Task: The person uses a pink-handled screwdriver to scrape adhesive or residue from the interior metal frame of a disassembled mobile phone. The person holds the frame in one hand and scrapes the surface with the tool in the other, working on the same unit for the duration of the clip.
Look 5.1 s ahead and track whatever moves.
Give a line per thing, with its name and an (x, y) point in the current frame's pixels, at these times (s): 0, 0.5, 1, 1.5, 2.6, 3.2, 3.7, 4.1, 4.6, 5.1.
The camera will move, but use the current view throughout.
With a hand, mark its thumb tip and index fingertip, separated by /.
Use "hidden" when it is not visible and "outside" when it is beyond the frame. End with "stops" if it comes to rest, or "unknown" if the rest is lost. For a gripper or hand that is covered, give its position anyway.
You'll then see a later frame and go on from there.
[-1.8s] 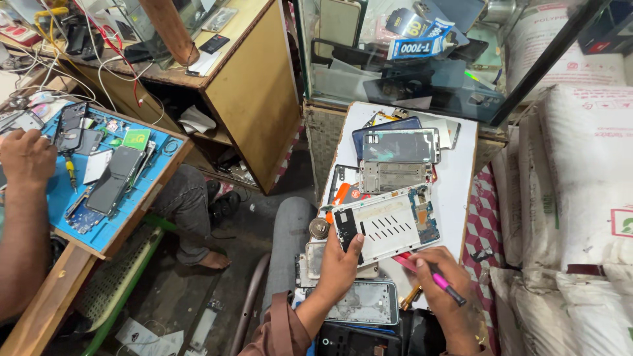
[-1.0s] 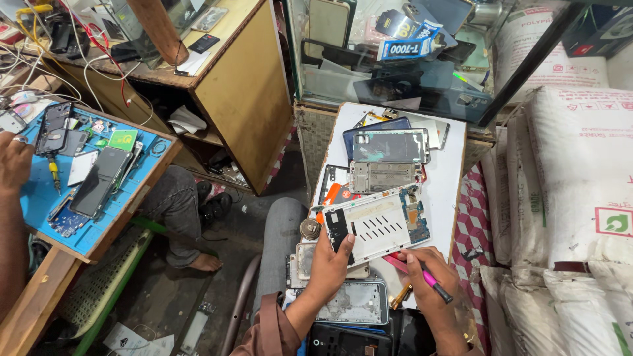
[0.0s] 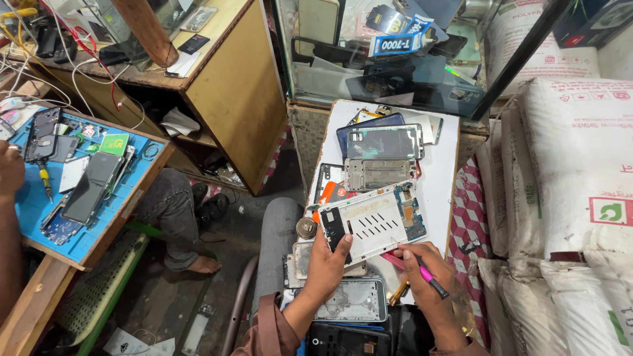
white phone frame with circuit board: (372, 222) (373, 223) (374, 224) (375, 223) (371, 224) (380, 233) (388, 245) (389, 244) (388, 244) (383, 238)
pink-handled screwdriver: (425, 273) (427, 274) (428, 276) (429, 275) (462, 275) (467, 270) (458, 268) (457, 267) (455, 268) (450, 267)
left hand: (351, 235)/(344, 218) (350, 235)/(344, 218) (350, 237)/(345, 220) (351, 237)/(344, 219) (339, 235)/(337, 221) (329, 233)/(339, 217) (326, 231)/(346, 222) (341, 234)/(351, 221) (351, 237)/(352, 224) (346, 236)/(347, 220)
right hand: (406, 252)/(400, 246) (406, 252)/(401, 245) (408, 253)/(404, 246) (410, 254)/(405, 246) (455, 252)/(456, 236) (454, 249)/(458, 241) (445, 245)/(448, 236) (443, 247)/(446, 238) (441, 245)/(447, 236) (436, 246)/(439, 238)

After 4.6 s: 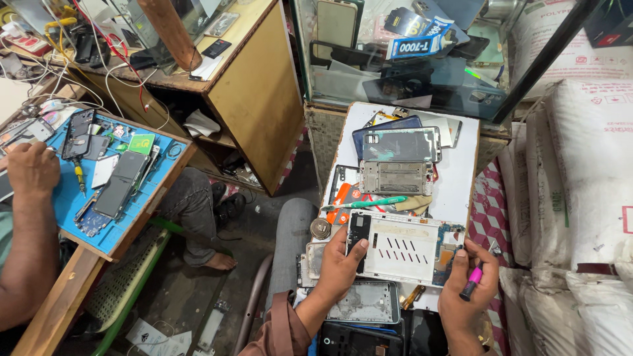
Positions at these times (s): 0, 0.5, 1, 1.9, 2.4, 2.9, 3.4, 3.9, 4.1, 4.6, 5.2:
pink-handled screwdriver: (476, 276) (470, 275) (465, 273) (463, 275) (468, 273) (463, 274) (465, 284) (406, 278) (403, 279) stops
right hand: (461, 252)/(468, 243) (456, 253)/(459, 244) (452, 251)/(452, 242) (450, 253)/(450, 245) (454, 254)/(469, 236) (450, 256)/(459, 237) (480, 287)/(450, 248) (384, 264)/(387, 250) (384, 262)/(386, 251) (385, 263)/(387, 254) (381, 264)/(382, 253)

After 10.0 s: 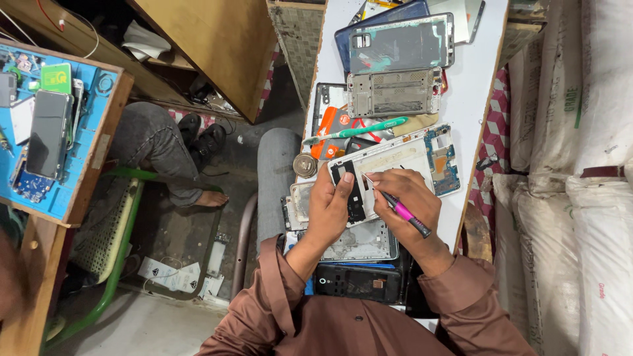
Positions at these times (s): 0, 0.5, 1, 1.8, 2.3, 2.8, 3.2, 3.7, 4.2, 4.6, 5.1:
right hand: (375, 194)/(378, 185) (374, 195)/(377, 186) (374, 195)/(378, 186) (376, 195)/(379, 187) (376, 196)/(380, 188) (376, 195)/(379, 188) (375, 193)/(377, 183) (376, 194)/(380, 185) (376, 188)/(379, 176) (369, 189)/(373, 175) (373, 188)/(369, 176)

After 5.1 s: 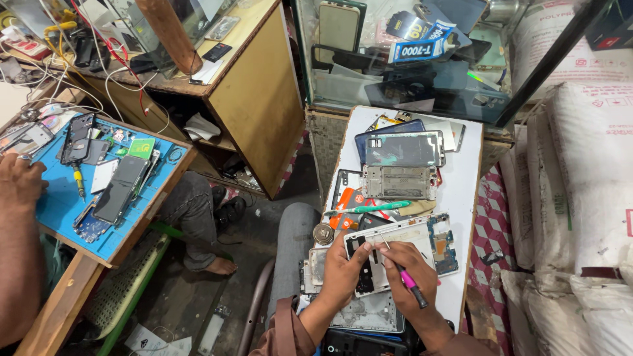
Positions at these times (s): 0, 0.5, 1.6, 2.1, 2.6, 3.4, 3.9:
left hand: (369, 244)/(368, 233) (362, 240)/(366, 233) (361, 243)/(363, 227) (364, 249)/(363, 233) (367, 246)/(371, 233) (354, 246)/(371, 239) (360, 248)/(369, 242)
right hand: (386, 259)/(382, 248) (390, 260)/(392, 244) (392, 260)/(393, 246) (390, 258)/(389, 245) (395, 259)/(394, 249) (383, 273)/(386, 264) (384, 272)/(389, 264)

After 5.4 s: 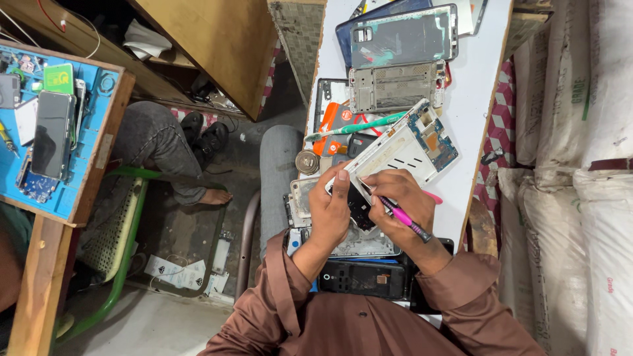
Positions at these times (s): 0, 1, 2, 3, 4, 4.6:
pink-handled screwdriver: (400, 215) (400, 214) (400, 212) (407, 207) (413, 203) (552, 177)
right hand: (373, 196)/(378, 188) (372, 198)/(377, 191) (372, 196)/(375, 187) (376, 192)/(377, 186) (380, 195)/(381, 178) (540, 147)/(528, 136)

